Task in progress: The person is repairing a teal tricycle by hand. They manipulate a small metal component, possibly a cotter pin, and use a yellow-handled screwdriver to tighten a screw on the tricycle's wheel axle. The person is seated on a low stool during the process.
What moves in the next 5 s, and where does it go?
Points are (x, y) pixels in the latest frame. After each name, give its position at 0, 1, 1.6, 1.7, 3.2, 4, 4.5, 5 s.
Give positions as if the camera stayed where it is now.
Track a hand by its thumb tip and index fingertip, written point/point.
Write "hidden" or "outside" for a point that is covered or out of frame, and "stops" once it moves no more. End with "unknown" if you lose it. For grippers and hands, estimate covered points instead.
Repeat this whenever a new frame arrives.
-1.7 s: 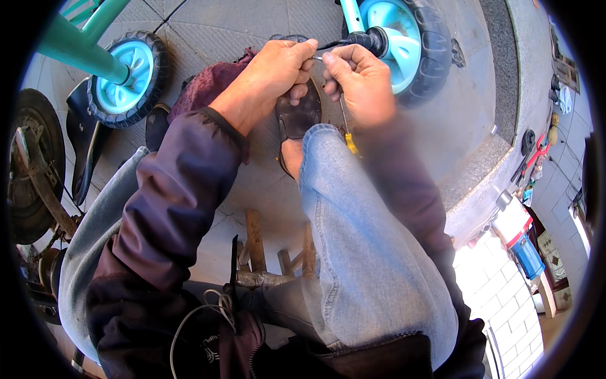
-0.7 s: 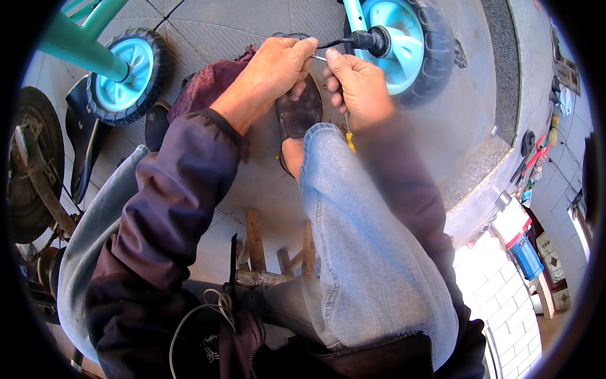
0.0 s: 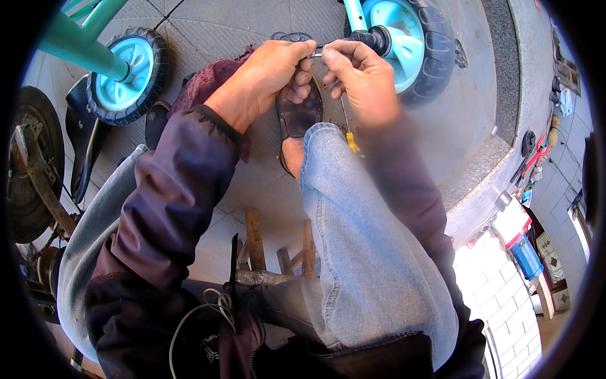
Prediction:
small silver metal screw: (318, 55) (338, 41) hidden hidden hidden (351, 63) stops
left hand: (313, 43)/(306, 66) (315, 37)/(317, 42) (330, 46)/(334, 39) (332, 47)/(336, 40) (329, 20)/(332, 13) (342, 30)/(343, 27) (345, 28)/(347, 27) (347, 25)/(350, 25)
right hand: (328, 51)/(327, 55) (348, 47)/(342, 44) (345, 48)/(328, 48) (349, 45)/(328, 46) (365, 55)/(354, 57) (359, 62)/(350, 67) stops

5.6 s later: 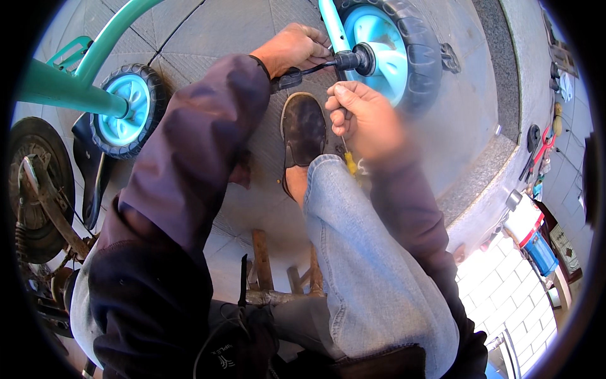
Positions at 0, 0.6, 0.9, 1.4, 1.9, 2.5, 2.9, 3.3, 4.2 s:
left hand: (328, 49)/(332, 49) (329, 44)/(336, 44) (327, 45)/(336, 46) (327, 44)/(337, 45) (332, 45)/(343, 45) (333, 39)/(343, 43) (329, 39)/(341, 43) (323, 41)/(332, 44) (306, 26)/(321, 35)

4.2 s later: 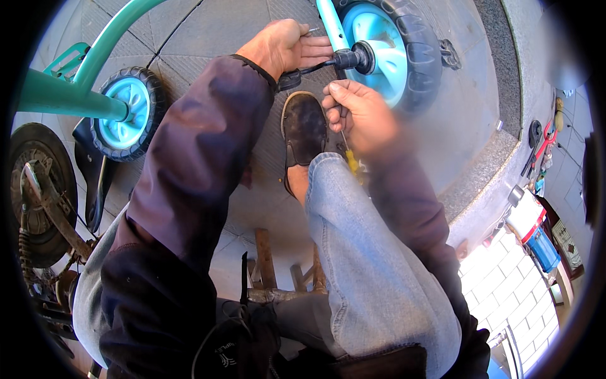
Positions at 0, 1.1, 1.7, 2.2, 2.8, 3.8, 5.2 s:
small silver metal pin: (313, 30) (325, 40) (328, 43) hidden hidden hidden hidden
left hand: (304, 25)/(320, 33) (322, 33)/(335, 41) (327, 38)/(335, 43) (329, 42)/(336, 47) (325, 39)/(332, 41) stops

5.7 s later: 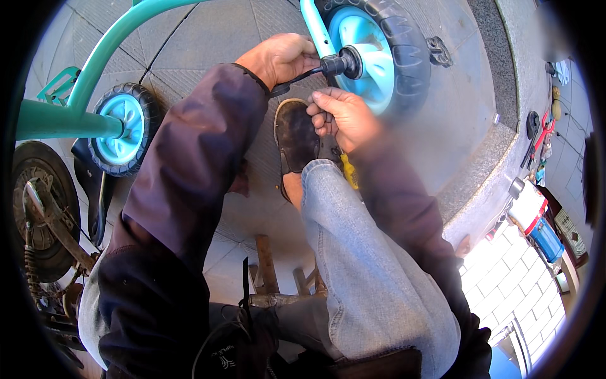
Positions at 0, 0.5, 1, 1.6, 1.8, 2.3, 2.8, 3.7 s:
small silver metal screw: hidden hidden (334, 54) (322, 65) (326, 58) (334, 41) stops
left hand: (316, 46)/(326, 46) (300, 35)/(307, 39) (312, 58)/(304, 45) (320, 74)/(325, 50) (309, 53)/(308, 36) (319, 41)/(329, 48) stops
right hand: (317, 94)/(312, 99) (319, 98)/(312, 104) (344, 58)/(327, 60) (327, 64)/(327, 65) (341, 51)/(345, 51) (342, 36)/(349, 34) (343, 35)/(348, 31) (341, 36)/(345, 30)

